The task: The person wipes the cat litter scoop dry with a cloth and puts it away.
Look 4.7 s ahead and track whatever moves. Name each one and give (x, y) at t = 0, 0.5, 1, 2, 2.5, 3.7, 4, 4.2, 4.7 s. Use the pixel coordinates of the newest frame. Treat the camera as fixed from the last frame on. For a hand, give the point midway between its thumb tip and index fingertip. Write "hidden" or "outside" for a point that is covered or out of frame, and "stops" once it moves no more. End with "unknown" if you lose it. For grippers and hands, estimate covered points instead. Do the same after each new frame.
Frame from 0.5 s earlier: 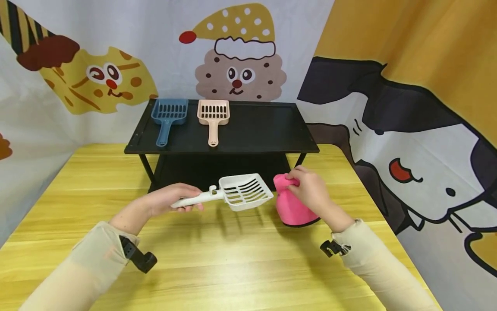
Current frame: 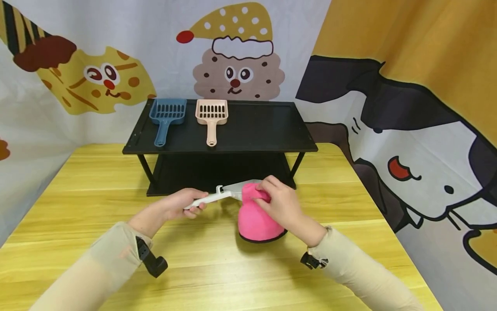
white cat litter scoop: (232, 191) (231, 188) (234, 204) (237, 203) (231, 201) (228, 199) (224, 198) (224, 196) (257, 173)
pink cloth with black trim: (258, 218) (277, 206) (284, 193) (260, 188) (266, 184) (266, 183) (281, 187) (296, 192) (314, 199)
left hand: (211, 200) (206, 199) (205, 203) (210, 195) (203, 196) (201, 194) (198, 194) (199, 193) (225, 176)
right hand: (259, 194) (278, 184) (277, 172) (260, 175) (263, 168) (268, 167) (288, 165) (305, 166) (323, 172)

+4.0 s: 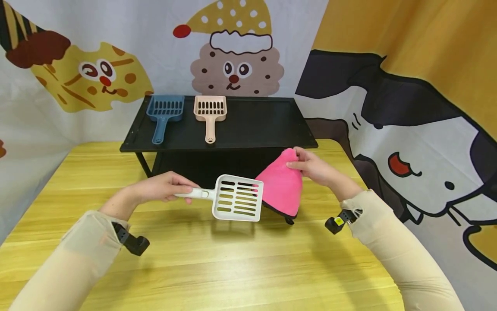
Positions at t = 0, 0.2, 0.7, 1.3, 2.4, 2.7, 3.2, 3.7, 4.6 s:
white cat litter scoop: (224, 196) (223, 195) (256, 170) (262, 138) (265, 130) (265, 126) (261, 120) (260, 116) (260, 116)
pink cloth with black trim: (281, 185) (296, 189) (314, 196) (312, 198) (316, 198) (316, 197) (316, 198) (316, 198) (306, 204)
left hand: (197, 192) (197, 192) (224, 174) (243, 152) (257, 161) (261, 157) (264, 157) (267, 155) (246, 168)
right hand: (287, 162) (305, 163) (324, 169) (321, 173) (326, 172) (325, 173) (325, 173) (325, 174) (314, 178)

